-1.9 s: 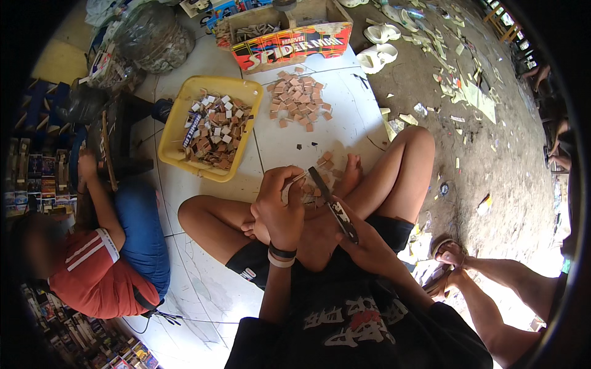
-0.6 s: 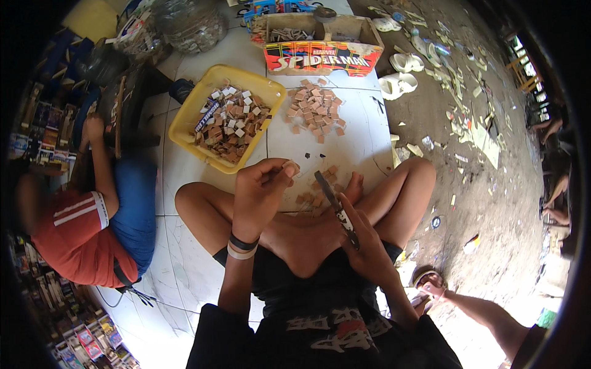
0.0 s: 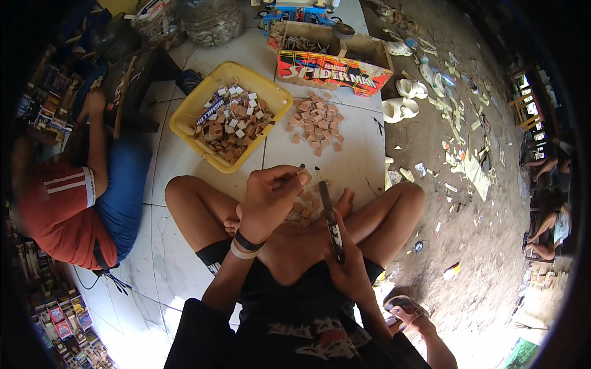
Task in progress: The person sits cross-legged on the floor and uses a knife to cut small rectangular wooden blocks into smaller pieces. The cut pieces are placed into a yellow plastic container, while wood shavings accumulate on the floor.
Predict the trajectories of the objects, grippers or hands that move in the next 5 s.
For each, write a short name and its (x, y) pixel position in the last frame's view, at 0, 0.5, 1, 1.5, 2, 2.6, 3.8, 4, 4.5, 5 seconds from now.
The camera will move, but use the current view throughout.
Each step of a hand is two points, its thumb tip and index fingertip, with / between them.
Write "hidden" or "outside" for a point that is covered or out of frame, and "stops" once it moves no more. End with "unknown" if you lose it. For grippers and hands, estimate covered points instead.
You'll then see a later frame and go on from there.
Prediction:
metal pliers with worn handles: (331, 222) (333, 225) (327, 233) (329, 239) (331, 230) (332, 232) (334, 227) (335, 223) (340, 235) (339, 233)
small wooden square with pin: (303, 176) (305, 177) (308, 178) (314, 176) (316, 181) (323, 189) (298, 172) (302, 171) (310, 134) hidden
left hand: (305, 177)/(304, 175) (319, 184)/(318, 171) (314, 185)/(318, 179) (314, 175)/(316, 174) (314, 184)/(317, 178) (321, 193)/(324, 183) (297, 173)/(299, 168) (300, 172)/(302, 167) (309, 136)/(308, 135) (308, 199)/(305, 193)
right hand: (328, 251)/(336, 211) (329, 252)/(336, 215) (326, 263)/(314, 255) (333, 268)/(314, 248) (330, 261)/(322, 242) (330, 260)/(320, 247) (324, 241)/(324, 233) (325, 242)/(328, 231) (330, 248)/(325, 245) (329, 246)/(325, 242)

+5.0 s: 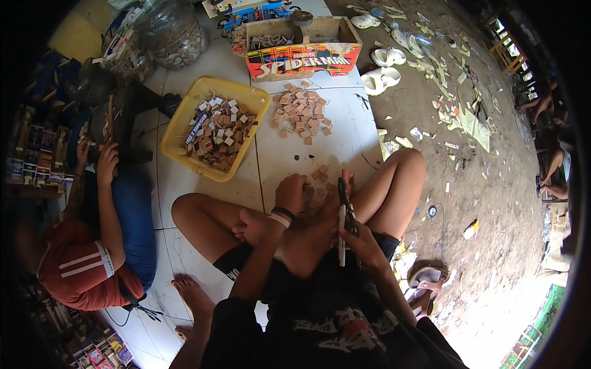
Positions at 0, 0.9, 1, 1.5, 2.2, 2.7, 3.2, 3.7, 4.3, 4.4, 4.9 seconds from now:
metal pliers with worn handles: (346, 215) (337, 207) (336, 207) (336, 204) (336, 204) (332, 203) (320, 207) (317, 197) (334, 200) (331, 201) (331, 205)
small wooden square with pin: hidden (309, 176) (308, 176) (306, 174) (309, 172) (303, 169) (295, 168) (296, 171) (288, 164) (290, 164) (293, 164)
left hand: (310, 189)/(306, 183) (305, 181)/(306, 175) (305, 181)/(305, 175) (303, 180)/(305, 173) (306, 178)/(306, 166) (306, 172)/(306, 165) (297, 172)/(296, 162) (295, 172)/(296, 162) (291, 168)/(292, 163) (293, 169)/(293, 164) (297, 170)/(295, 163)
right hand: (340, 230)/(335, 227) (338, 233)/(341, 199) (337, 232)/(340, 198) (337, 231)/(340, 193) (334, 231)/(338, 195) (330, 231)/(336, 193) (315, 238)/(317, 211) (328, 230)/(329, 187) (337, 227)/(339, 187) (334, 226)/(335, 187) (328, 231)/(333, 191)

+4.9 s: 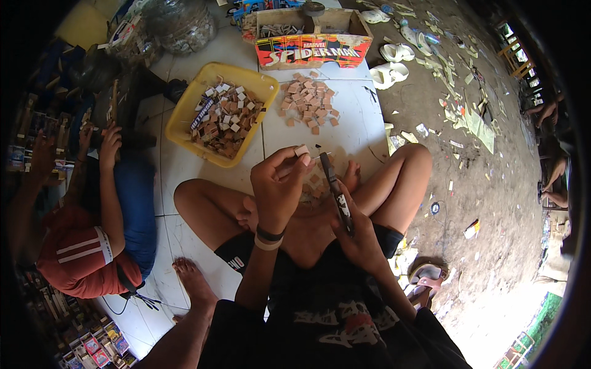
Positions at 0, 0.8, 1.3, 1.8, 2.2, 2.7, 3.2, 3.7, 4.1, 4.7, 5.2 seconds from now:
metal pliers with worn handles: (338, 195) (340, 195) (336, 195) (333, 194) (330, 214) (333, 217) (340, 212) (343, 211) (342, 212) (339, 222) (358, 208)
small wooden square with pin: (301, 151) (299, 149) (296, 150) (292, 151) (300, 158) (301, 155) (320, 167) (324, 169) (323, 171) (325, 184) (315, 181)
left hand: (306, 157)/(304, 150) (304, 153)/(307, 152) (301, 155)/(304, 154) (304, 155)/(307, 152) (312, 166)/(312, 160) (301, 154)/(304, 155) (320, 171)/(319, 167) (322, 175)/(323, 166) (322, 176)/(323, 167) (323, 190)/(324, 183) (316, 182)/(317, 180)
right hand: (333, 221)/(340, 180) (335, 219)/(343, 182) (336, 219)/(341, 179) (333, 222)/(337, 180) (333, 243)/(320, 234) (333, 241)/(324, 223) (342, 239)/(335, 215) (345, 239)/(337, 214) (341, 240)/(331, 229) (326, 247)/(327, 250) (349, 226)/(351, 219)

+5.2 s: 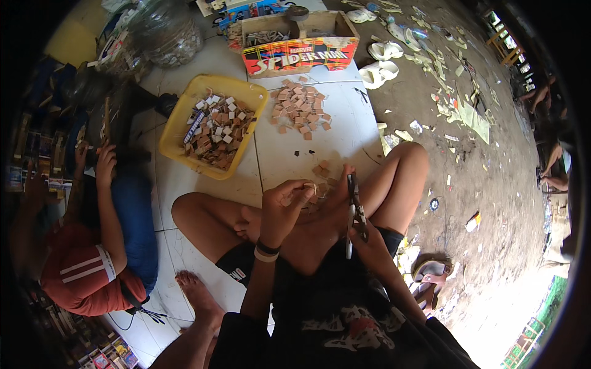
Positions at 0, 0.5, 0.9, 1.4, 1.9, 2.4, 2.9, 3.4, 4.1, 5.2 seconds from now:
metal pliers with worn handles: (356, 211) (358, 217) (358, 214) (347, 206) (344, 204) (345, 206) (337, 211) (328, 196) (328, 203) (328, 227)
small wooden square with pin: hidden hidden (321, 161) (323, 170) (323, 171) (323, 175) (311, 181) (291, 174) (279, 169) (291, 178)
left hand: (311, 189)/(312, 186) (315, 161)/(309, 155) (323, 162)/(321, 156) (318, 172)/(314, 163) (321, 176)/(316, 166) (321, 179)/(313, 169) (316, 181)/(310, 168) (292, 176)/(288, 166) (280, 169)/(284, 173) (301, 182)/(305, 171)
right hand: (348, 230)/(349, 222) (352, 234)/(349, 225) (352, 233)/(351, 222) (342, 230)/(349, 196) (340, 229)/(348, 192) (338, 231)/(347, 192) (333, 239)/(336, 200) (341, 221)/(341, 180) (334, 231)/(329, 187) (339, 250)/(318, 243)

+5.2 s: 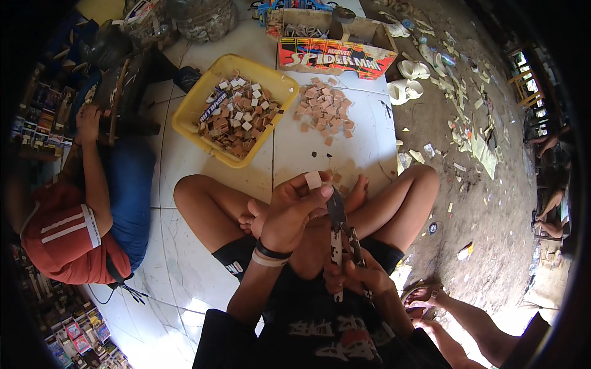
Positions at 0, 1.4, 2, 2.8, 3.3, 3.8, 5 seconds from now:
metal pliers with worn handles: (341, 236) (349, 230) (356, 236) (368, 232) (352, 256) hidden (360, 238)
small wooden square with pin: (313, 180) (337, 190) (343, 203) hidden hidden hidden hidden
left hand: (324, 187)/(327, 176) (332, 196)/(335, 185) (335, 205)/(339, 196) (295, 159)/(272, 121) (308, 220)/(278, 166) (312, 242)/(290, 179) (322, 203)/(337, 180)
right hand: (350, 261)/(328, 250) (350, 254)/(340, 238) (340, 260)/(336, 255) (358, 253)/(367, 235) (356, 237)/(361, 215) (326, 234)/(325, 221) (363, 261)/(373, 233)

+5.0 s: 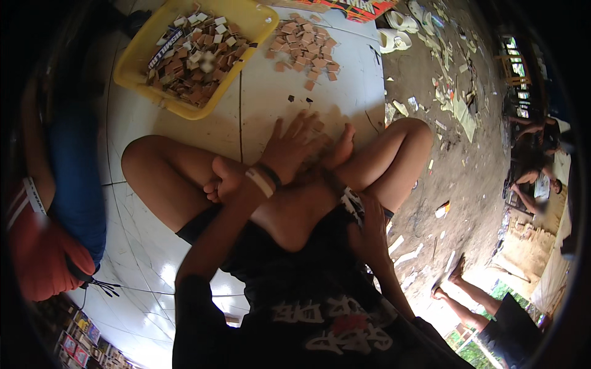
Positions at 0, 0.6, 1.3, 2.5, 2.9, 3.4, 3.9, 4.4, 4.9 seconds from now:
metal pliers with worn handles: (346, 196) (391, 192) (385, 191) (336, 200) (333, 202) (320, 193) (352, 186) (336, 197) (336, 200)
small wooden square with pin: hidden hidden (286, 134) (321, 161) (321, 164) (305, 167) (278, 142) (292, 150) (295, 150)
left hand: (300, 156)/(318, 129) (268, 150)/(287, 135) (288, 144)/(291, 129) (315, 169)/(310, 156) (315, 172)/(310, 159) (301, 166)/(302, 159) (285, 150)/(280, 138) (296, 158)/(292, 148) (302, 158)/(296, 146)
right hand: (350, 223)/(362, 192) (390, 206)/(378, 186) (381, 209)/(372, 194) (334, 234)/(347, 191) (332, 235)/(343, 192) (336, 230)/(339, 185) (348, 221)/(367, 177) (340, 233)/(352, 185) (335, 236)/(344, 190)

